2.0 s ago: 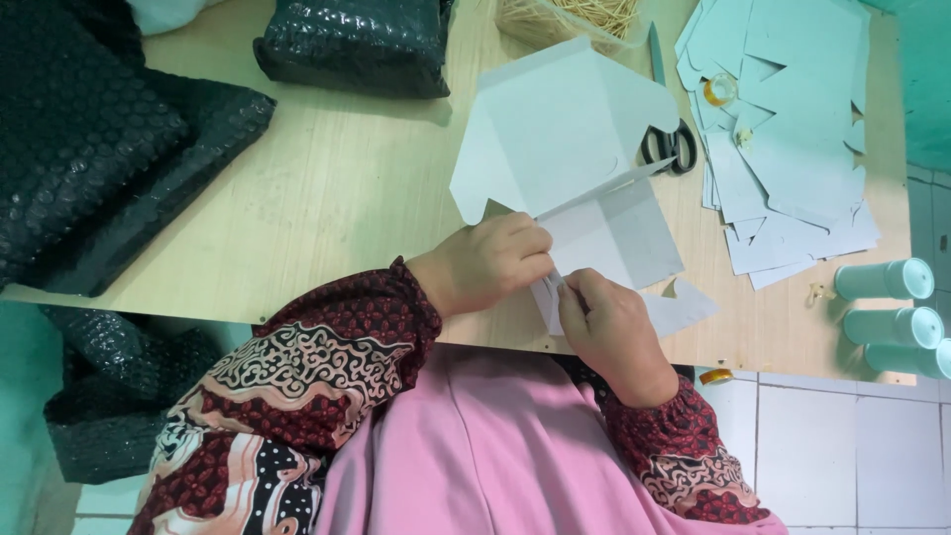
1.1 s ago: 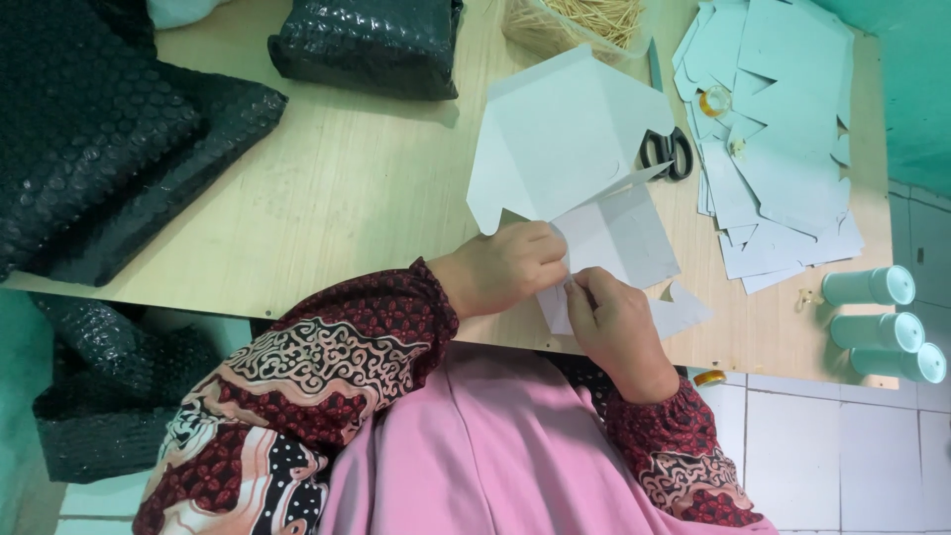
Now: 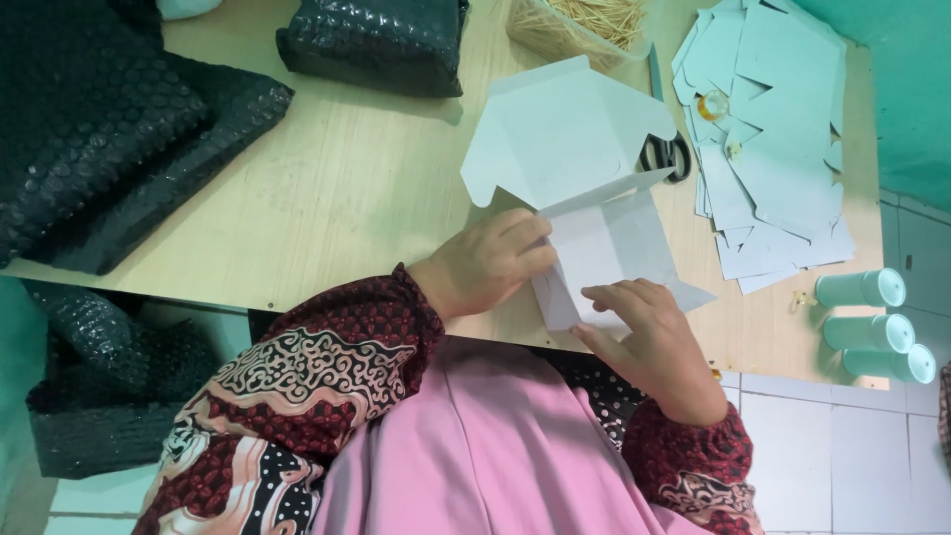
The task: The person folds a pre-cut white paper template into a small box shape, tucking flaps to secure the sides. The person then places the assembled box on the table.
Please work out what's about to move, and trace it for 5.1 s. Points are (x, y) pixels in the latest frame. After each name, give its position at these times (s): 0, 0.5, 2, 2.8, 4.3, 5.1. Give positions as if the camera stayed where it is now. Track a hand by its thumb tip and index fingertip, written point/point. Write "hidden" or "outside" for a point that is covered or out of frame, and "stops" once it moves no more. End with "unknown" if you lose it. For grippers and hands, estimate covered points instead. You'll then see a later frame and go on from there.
white paper box template: (588, 211) (592, 217) (536, 208) (535, 202) (517, 203) (535, 201)
left hand: (534, 255)/(555, 249) (548, 345)/(536, 291) (520, 321)/(543, 307) (545, 341)/(570, 337) (502, 367)/(515, 324) (544, 221)/(575, 218)
right hand: (578, 324)/(587, 294) (561, 325)/(566, 320) (616, 241)/(640, 212) (605, 247)/(614, 220) (576, 314)/(576, 301) (541, 311)/(562, 301)

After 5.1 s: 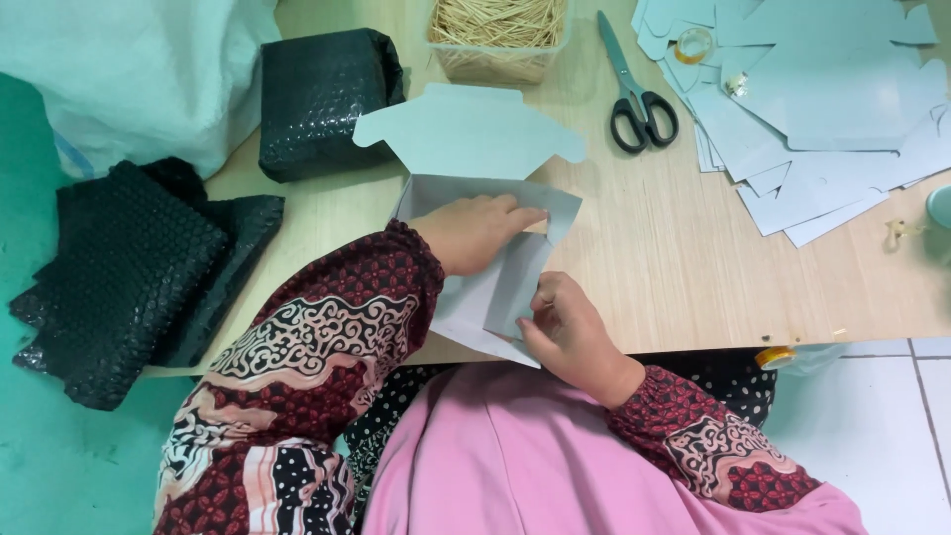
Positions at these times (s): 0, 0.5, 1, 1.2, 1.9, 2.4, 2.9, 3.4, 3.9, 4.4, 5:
white paper box template: (483, 215) (468, 211) (460, 214) (458, 210) (457, 210) (458, 209) (457, 211) (458, 212) (461, 210) stops
left hand: (496, 232)/(534, 218) (513, 223)/(518, 206) (489, 254)/(506, 208) (491, 254)/(509, 208) (499, 242)/(513, 203) (499, 236)/(514, 207) (486, 236)/(512, 200) (496, 237)/(516, 207) (499, 236)/(510, 218) (501, 242)/(517, 224) (508, 236)/(523, 214)
right hand: (522, 317)/(537, 303) (493, 335)/(506, 313) (561, 234)/(569, 218) (548, 235)/(548, 238) (512, 243)/(518, 255) (515, 242)/(514, 256) (527, 240)/(529, 250) (519, 249)/(522, 264) (529, 252)/(526, 266) (537, 248)/(535, 258) (518, 250)/(519, 269)

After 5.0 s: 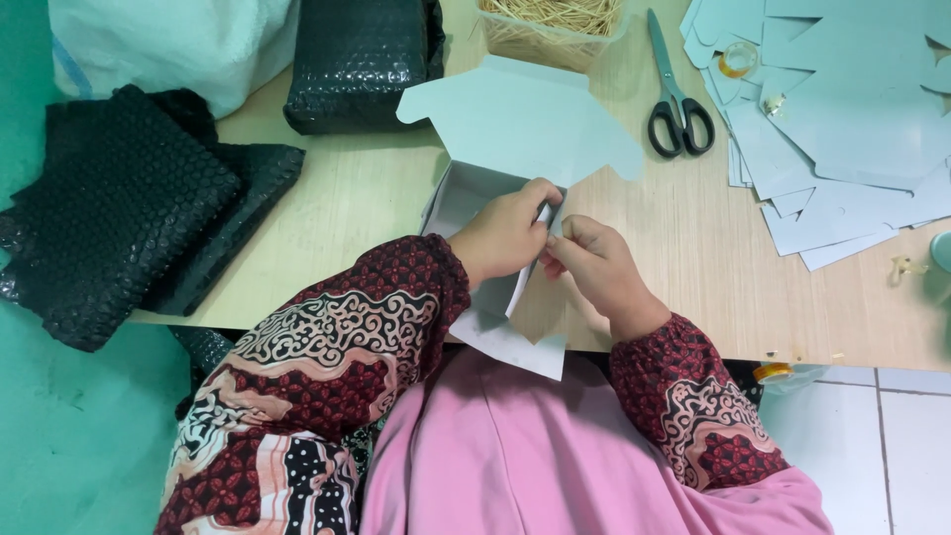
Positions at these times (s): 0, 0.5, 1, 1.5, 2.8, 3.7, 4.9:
white paper box template: (502, 189) (502, 188) (505, 187) (510, 191) (509, 212) (507, 211) (501, 198)
left hand: (542, 225)/(558, 205) (541, 220)/(558, 202) (541, 222)/(560, 203) (541, 224)/(560, 203) (562, 370)/(548, 290) (517, 346)/(539, 284) (541, 248)/(551, 246)
right hand: (550, 241)/(549, 261) (550, 243)/(546, 261) (556, 243)/(562, 264) (562, 244)/(559, 263) (581, 251)/(583, 245) (588, 256)/(573, 268) (562, 309)/(559, 308)

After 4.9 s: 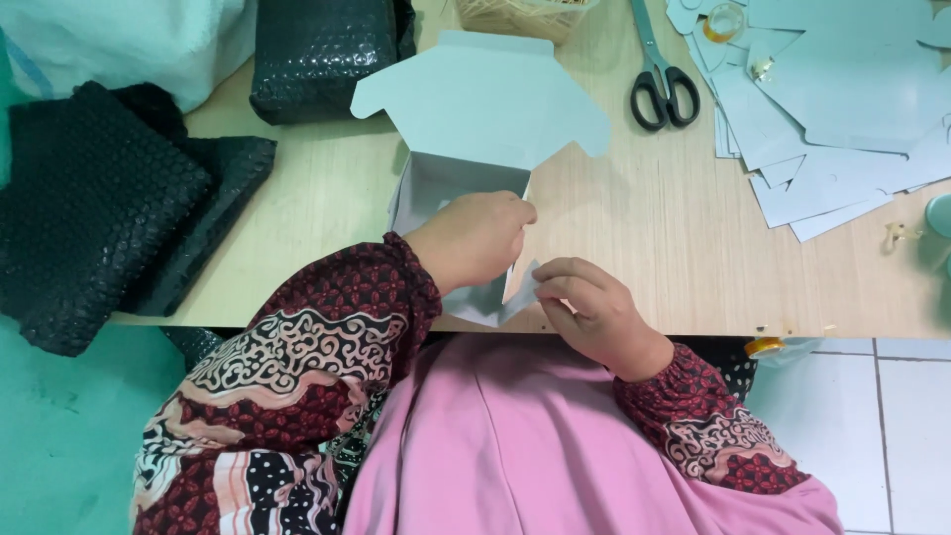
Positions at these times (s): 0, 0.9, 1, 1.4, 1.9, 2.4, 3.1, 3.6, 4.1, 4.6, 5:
white paper box template: (473, 178) (471, 188) (469, 188) (482, 194) (493, 199) (494, 200) (490, 201) (487, 197) (494, 183) (491, 176) (492, 173)
left hand: (518, 228)/(529, 225) (506, 239)/(530, 235) (508, 238)/(531, 237) (515, 249)/(531, 255) (517, 271)/(535, 276) (516, 270)/(553, 237) (507, 329)/(506, 281) (505, 301)/(497, 299) (492, 285)/(530, 250) (493, 275)/(527, 239) (491, 276)/(524, 240)
right hand: (539, 289)/(536, 288) (543, 279)/(535, 289) (544, 285)/(536, 295) (535, 292)/(531, 298) (522, 283)/(517, 284) (525, 281)/(523, 278) (533, 270)/(530, 244) (530, 256)/(525, 256) (571, 242)/(561, 234) (554, 223)/(550, 215) (573, 191)/(570, 178)

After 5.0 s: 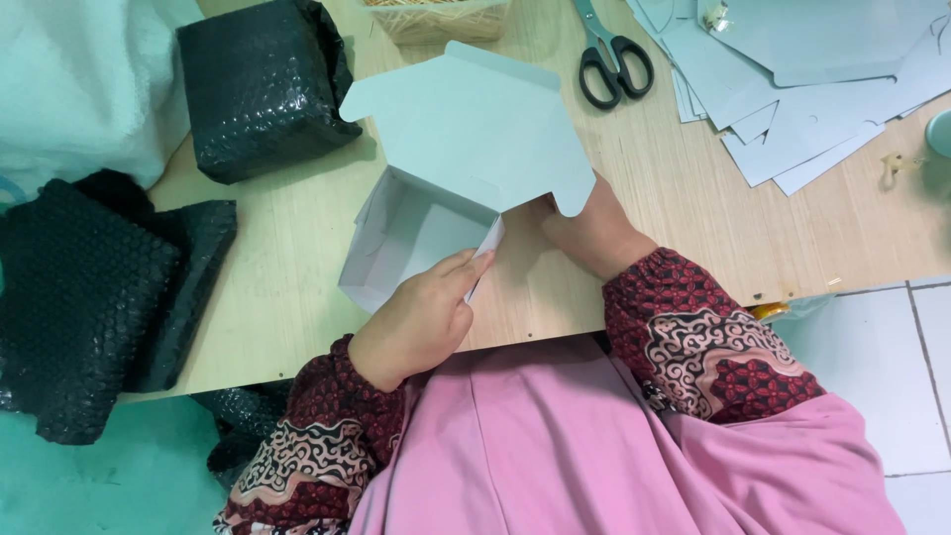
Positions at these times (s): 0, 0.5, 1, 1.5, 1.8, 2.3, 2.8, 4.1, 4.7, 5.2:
white paper box template: (443, 193) (431, 180) (438, 188) (456, 186) (462, 183) (479, 174) (478, 179) (495, 208) (479, 192) (476, 178)
left hand: (462, 297)/(490, 253) (466, 274)/(470, 219) (352, 260)/(344, 209) (433, 284)/(408, 229) (416, 276)/(401, 225) (348, 108)/(388, 107) (383, 122)/(415, 105) (428, 146)/(440, 158) (439, 201)/(407, 112) (402, 153)/(403, 120)
right hand: (533, 192)/(529, 177) (613, 178)/(599, 173) (585, 216)/(583, 192) (481, 305)/(487, 224) (528, 294)/(545, 204) (645, 48)/(605, 49) (539, 113)/(538, 82) (564, 123)/(551, 139) (617, 156)/(569, 62) (544, 170)/(547, 153)

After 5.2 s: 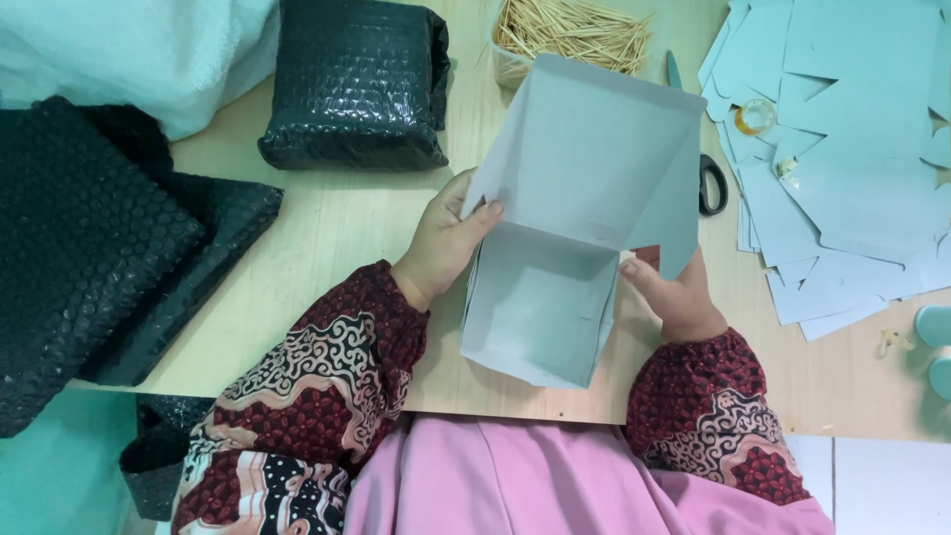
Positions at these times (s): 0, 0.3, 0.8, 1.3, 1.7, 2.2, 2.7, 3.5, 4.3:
white paper box template: (557, 245) (552, 244) (542, 254) (529, 270) (437, 261) (321, 204) (326, 227) outside outside
left hand: (501, 203)/(506, 169) (477, 190)/(488, 209) (482, 316)/(464, 228) (484, 395)/(462, 301) (403, 397)/(370, 319) (312, 328)/(243, 240) (323, 351)/(298, 335) (312, 132)/(219, 48) (337, 116)/(287, 42)
right hand: (618, 256)/(626, 241) (606, 241)/(609, 241) (645, 290)/(627, 244) (572, 383)/(596, 300) (487, 385)/(510, 303) (388, 323)/(410, 229) (417, 332)/(419, 329) (393, 138)/(436, 68) (408, 120)/(454, 29)

